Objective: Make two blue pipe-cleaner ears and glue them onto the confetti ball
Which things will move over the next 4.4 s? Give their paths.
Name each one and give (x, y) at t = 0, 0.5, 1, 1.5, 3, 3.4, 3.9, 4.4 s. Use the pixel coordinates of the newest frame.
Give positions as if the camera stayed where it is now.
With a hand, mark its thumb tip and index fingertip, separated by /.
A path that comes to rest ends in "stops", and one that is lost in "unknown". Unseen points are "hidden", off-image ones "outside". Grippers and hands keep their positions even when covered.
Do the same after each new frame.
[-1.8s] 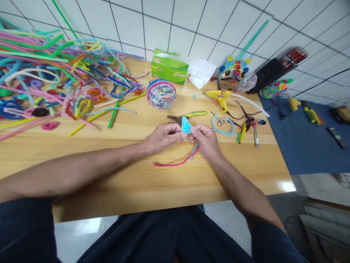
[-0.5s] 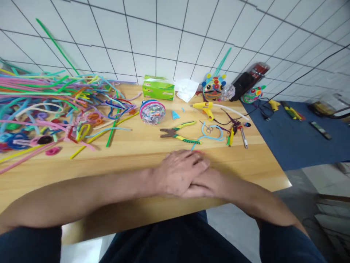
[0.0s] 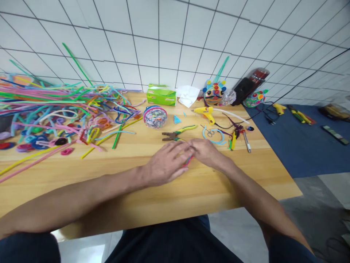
confetti ball: (155, 117) (157, 117) (160, 115) (163, 115) stops
long light-blue pipe cleaner: (186, 157) (186, 157) (186, 157) (186, 157) (190, 150) (196, 152) (225, 149) (196, 141)
red pipe cleaner: (189, 160) (189, 160) (189, 160) (189, 160) (190, 153) (189, 157) (186, 155) (186, 154)
yellow-green pliers: (174, 136) (174, 136) (173, 135) (168, 131) stops
left hand: (188, 168)/(196, 154) (163, 130)/(152, 105) (164, 123)/(155, 104) (166, 123)/(157, 104) (183, 169)/(187, 170) (180, 167)/(186, 169) (179, 163)/(180, 167) (181, 163)/(182, 167)
right hand: (184, 148)/(186, 152) (190, 129)/(192, 136) (183, 144)/(181, 141) (176, 140)/(174, 137) (193, 151)/(189, 152) (201, 149)/(198, 150) (212, 126)/(210, 125) (176, 120)/(182, 121)

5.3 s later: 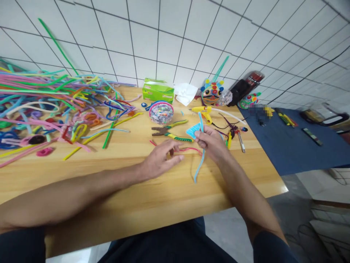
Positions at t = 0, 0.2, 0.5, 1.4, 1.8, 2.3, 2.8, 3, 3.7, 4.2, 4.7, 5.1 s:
blue triangular pipe-cleaner ear: (193, 131) (182, 139) (176, 139) (175, 140) (173, 141) (175, 142) (177, 143) (177, 143) (177, 144) (177, 146) (175, 148) (177, 150)
long light-blue pipe cleaner: (202, 159) (194, 164) (195, 172) (194, 144) (192, 145) (194, 146) (194, 144) (194, 145) (194, 145) (193, 147) (187, 149) (185, 150)
left hand: (183, 157)/(183, 146) (182, 146)/(178, 146) (178, 140)/(174, 144) (177, 143)/(174, 138) (177, 144)/(175, 137) (175, 137)/(177, 137) (176, 140)/(179, 138) (176, 140)/(179, 138) (176, 141)/(179, 141) (177, 142)/(180, 142) (178, 151)/(179, 151) (177, 150)/(178, 153)
right hand: (192, 133)/(196, 135) (182, 141)/(184, 142) (182, 139)/(183, 141) (184, 140)/(181, 139) (183, 141)/(180, 143) (184, 141)/(180, 142) (186, 141)/(181, 143) (186, 141)/(181, 143) (186, 143)/(182, 144) (188, 146)/(184, 146) (184, 149)/(180, 152) (183, 149)/(179, 151)

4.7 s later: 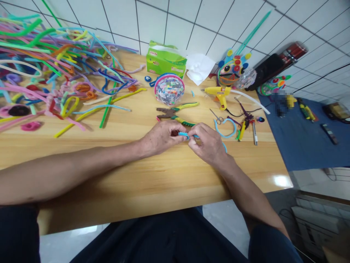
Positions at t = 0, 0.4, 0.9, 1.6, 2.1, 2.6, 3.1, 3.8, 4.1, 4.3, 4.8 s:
blue triangular pipe-cleaner ear: (184, 134) (186, 137) (187, 130) (186, 131) (188, 132) (191, 131) (193, 130) (196, 128) (195, 127) (193, 128) (194, 130)
long light-blue pipe cleaner: (196, 137) (194, 137) (201, 129) (200, 130) hidden hidden hidden (183, 144) (167, 156) (168, 157) (176, 154)
left hand: (187, 138)/(188, 138) (185, 137)/(186, 139) (183, 130)/(186, 133) (184, 131)/(189, 131) (184, 133)/(195, 132) (185, 135)/(198, 133) (185, 135)/(200, 133) (184, 135)/(202, 133) (185, 133)/(199, 128) (187, 131)/(196, 124) (188, 134)/(199, 127)
right hand: (193, 136)/(189, 139) (192, 136)/(187, 138) (196, 129)/(192, 127) (196, 127)/(192, 129) (198, 128)/(195, 130) (198, 129)/(196, 131) (200, 129)/(196, 132) (197, 128)/(199, 131) (196, 127)/(195, 121) (197, 127)/(191, 120) (197, 129)/(189, 124)

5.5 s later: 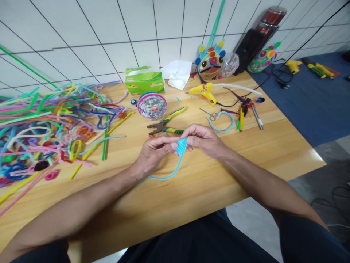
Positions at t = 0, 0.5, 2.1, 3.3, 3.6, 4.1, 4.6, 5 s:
blue triangular pipe-cleaner ear: (182, 146) (181, 146) (181, 147) (179, 141) (181, 132) (183, 130) (182, 130) (179, 132)
long light-blue pipe cleaner: (167, 177) (166, 174) (163, 169) (164, 155) (142, 137) (136, 133) (135, 131) (132, 130)
left hand: (178, 147)/(179, 140) (179, 148)/(181, 140) (180, 147)/(182, 143) (173, 141)/(169, 138) (186, 159)/(183, 157) (184, 143)/(176, 139) (184, 140)/(177, 139) (180, 140)/(176, 140)
right hand: (186, 140)/(181, 139) (184, 138)/(182, 139) (184, 142)/(183, 142) (182, 139)/(182, 138) (187, 132)/(187, 130) (189, 132)/(186, 128) (188, 133)/(186, 129) (186, 134)/(184, 130)

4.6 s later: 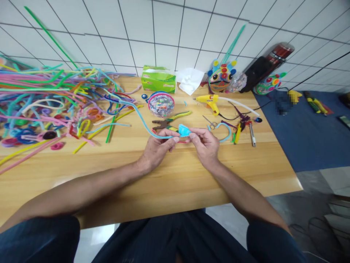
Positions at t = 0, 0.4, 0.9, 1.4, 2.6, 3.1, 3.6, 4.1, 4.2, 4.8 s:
blue triangular pipe-cleaner ear: (184, 131) (181, 132) (181, 133) (181, 133) (189, 126) (192, 125) (190, 125) (184, 143) (183, 146) (181, 148)
long light-blue pipe cleaner: (143, 123) (140, 121) (141, 120) (145, 127) (155, 110) (159, 108) (162, 104) (199, 116) (200, 115) (215, 134)
left hand: (184, 139)/(178, 138) (180, 138)/(176, 139) (180, 139)/(175, 140) (180, 138)/(177, 140) (202, 124)/(206, 126) (206, 121)/(215, 121) (203, 120)/(215, 125) (195, 148)/(192, 155) (193, 152)/(190, 160) (187, 157)/(188, 164)
right hand: (189, 134)/(187, 130) (187, 135)/(186, 132) (187, 137)/(185, 133) (186, 138)/(185, 133) (197, 134)/(198, 130) (199, 133)/(200, 129) (198, 131)/(199, 128) (195, 133)/(191, 129) (190, 135)/(185, 133) (185, 142)/(182, 144)

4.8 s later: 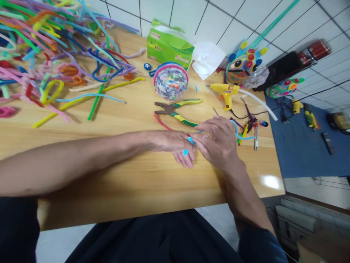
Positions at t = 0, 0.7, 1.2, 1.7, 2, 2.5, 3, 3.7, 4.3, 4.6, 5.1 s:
blue triangular pipe-cleaner ear: (189, 143) (188, 145) (188, 144) (188, 144) (188, 143) (191, 139) (193, 139) (193, 139) (193, 137) (193, 137) (193, 140)
long light-blue pipe cleaner: (238, 134) hidden hidden (211, 172) (201, 168) (209, 159) (214, 160) (222, 164) (216, 157) (216, 155) hidden
left hand: (197, 155)/(195, 163) (196, 158)/(193, 162) (195, 155)/(193, 161) (194, 153)/(193, 159) (197, 151)/(194, 158) (203, 149)/(196, 156) (208, 148)/(200, 158) (207, 146)/(200, 156) (206, 144)/(198, 155) (207, 145)/(196, 156) (200, 142)/(186, 150)
right hand: (194, 136)/(191, 138) (191, 138)/(191, 142) (193, 138)/(191, 141) (192, 141)/(189, 142) (194, 140)/(189, 139) (199, 137)/(194, 137) (203, 135)/(200, 133) (204, 139)/(200, 139) (202, 137)/(200, 137) (203, 138)/(202, 139) (205, 137)/(206, 140)

